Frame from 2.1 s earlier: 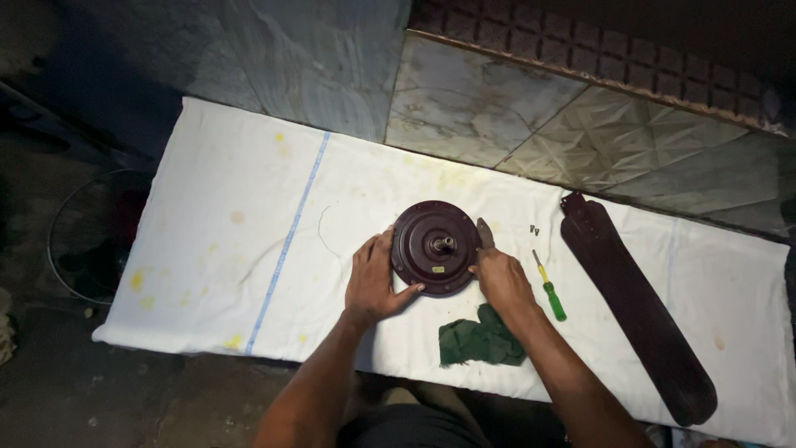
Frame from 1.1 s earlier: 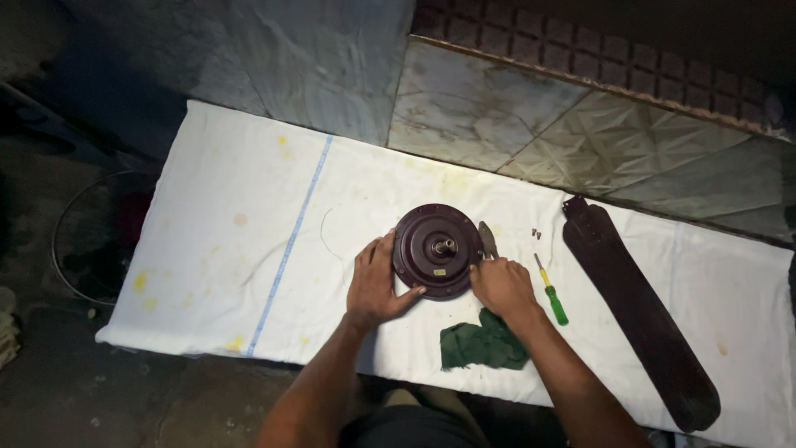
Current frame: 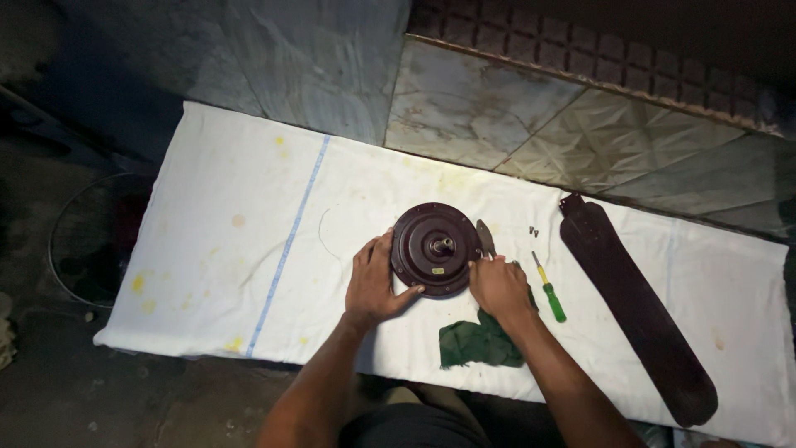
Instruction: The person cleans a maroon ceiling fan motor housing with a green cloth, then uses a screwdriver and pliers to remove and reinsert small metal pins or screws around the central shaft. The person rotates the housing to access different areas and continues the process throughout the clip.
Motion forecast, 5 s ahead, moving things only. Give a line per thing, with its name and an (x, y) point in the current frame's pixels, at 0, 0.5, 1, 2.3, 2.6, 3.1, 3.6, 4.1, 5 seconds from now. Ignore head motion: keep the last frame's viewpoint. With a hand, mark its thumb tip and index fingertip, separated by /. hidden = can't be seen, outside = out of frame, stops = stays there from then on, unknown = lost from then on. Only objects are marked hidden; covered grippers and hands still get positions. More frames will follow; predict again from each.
small metal screw: (531, 230) (531, 230) (531, 230) (531, 230) (531, 230) (531, 230) (531, 230) (531, 230) (492, 242)
right hand: (472, 264)/(484, 273) (470, 271)/(481, 268) (470, 271)/(483, 275) (461, 278)/(471, 278) (454, 286)/(465, 296) (454, 282)/(468, 293) (475, 277)/(480, 267) (465, 272)/(476, 281) (495, 247)/(492, 236)

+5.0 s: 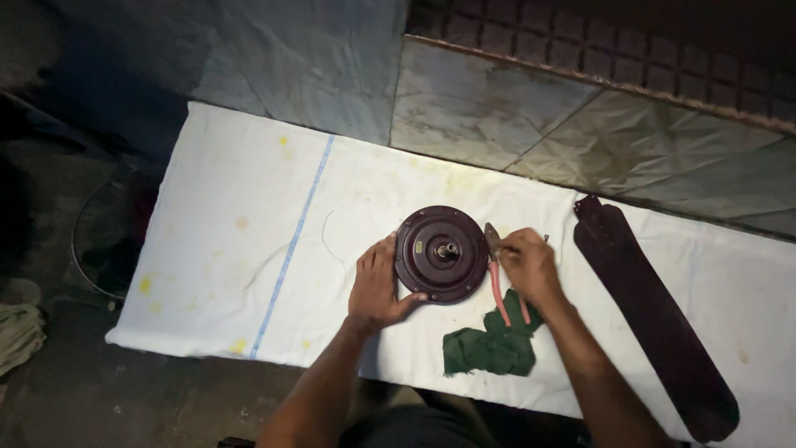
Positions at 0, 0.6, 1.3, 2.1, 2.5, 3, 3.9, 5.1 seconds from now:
small metal screw: (498, 248) (480, 254) (482, 267) (484, 279) (488, 261) hidden hidden hidden
right hand: (502, 253)/(499, 241) (484, 259)/(482, 240) (481, 256)/(489, 242) (484, 283)/(486, 273) (490, 260)/(493, 251) (487, 260)/(486, 252) (491, 260)/(486, 228) (481, 254)/(497, 249)

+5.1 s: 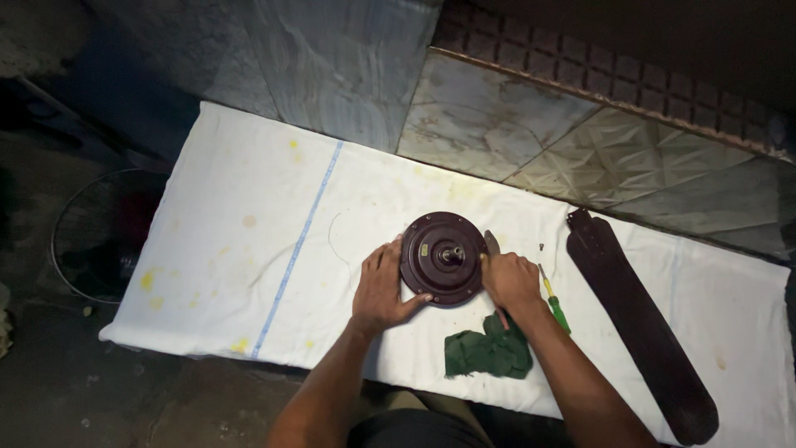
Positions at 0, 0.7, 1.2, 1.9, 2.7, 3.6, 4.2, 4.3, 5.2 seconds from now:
small metal screw: (541, 246) (541, 246) (541, 246) (541, 246) (541, 246) (541, 246) (541, 246) (541, 246) (535, 231)
left hand: (434, 297)/(396, 239) (434, 296)/(396, 239) (432, 297)/(397, 238) (433, 297)/(398, 241) (441, 292)/(403, 236) (443, 293)/(407, 235) (441, 292)/(404, 234) (442, 292)/(403, 234) (427, 281)/(400, 233)
right hand: (482, 259)/(496, 255) (482, 263)/(493, 256) (483, 264)/(490, 231) (485, 266)/(492, 231) (489, 263)/(498, 232) (486, 267)/(493, 272) (486, 266)/(493, 260) (486, 266)/(493, 260) (547, 242)/(541, 232)

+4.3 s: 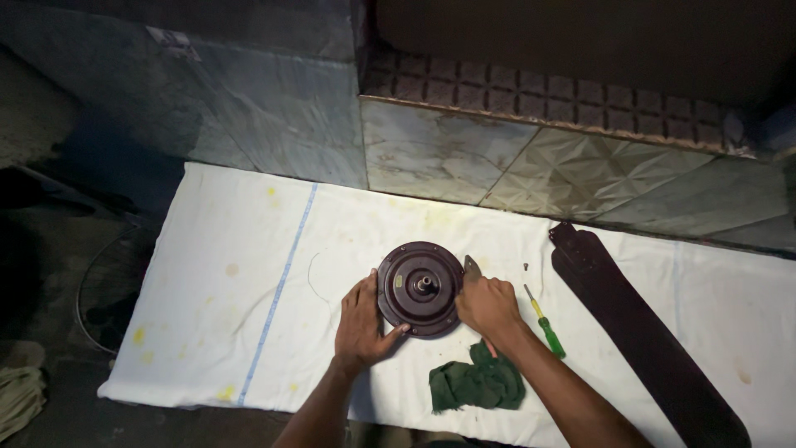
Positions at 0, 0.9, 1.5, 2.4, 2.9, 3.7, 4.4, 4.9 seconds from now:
small metal screw: (525, 266) (518, 253) (462, 276) hidden hidden hidden hidden hidden
left hand: (411, 326)/(370, 271) (398, 316)/(369, 270) (409, 327)/(369, 271) stops
right hand: (463, 295)/(472, 288) (530, 264)/(523, 255) (466, 280)/(463, 271) (457, 279)/(468, 282) (460, 279)/(466, 282) (470, 283)/(470, 279) (458, 276)/(468, 270) (458, 278)/(468, 269)

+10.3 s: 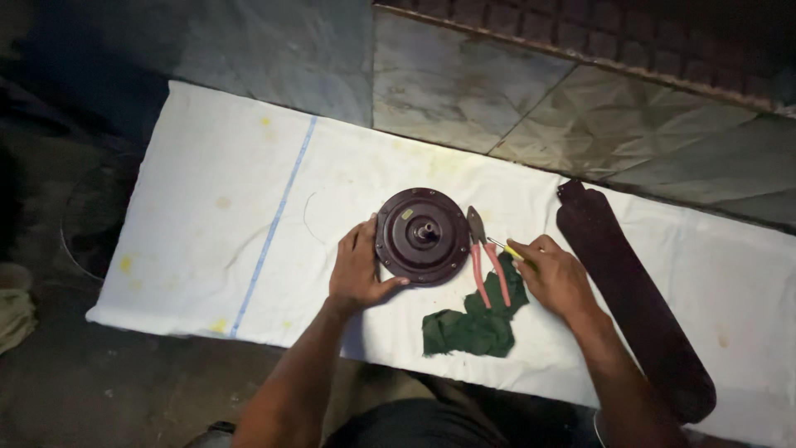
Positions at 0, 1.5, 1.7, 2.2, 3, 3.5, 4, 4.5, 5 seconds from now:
green and yellow screwdriver: (520, 258) (487, 258) (486, 258) (492, 263) (502, 255) (503, 256) (493, 267) (498, 268) (488, 270)
left hand: (411, 282)/(371, 217) (416, 288)/(381, 225) (417, 287)/(381, 224) (417, 289)/(384, 221) (447, 253)/(417, 193) stops
right hand: (517, 265)/(511, 244) (503, 269)/(494, 263) (501, 265)/(489, 257) (495, 267)/(492, 259) (516, 269)/(507, 266) (499, 262)/(496, 251) (494, 275)/(494, 265) (498, 275)/(502, 266) (507, 282)/(492, 261)

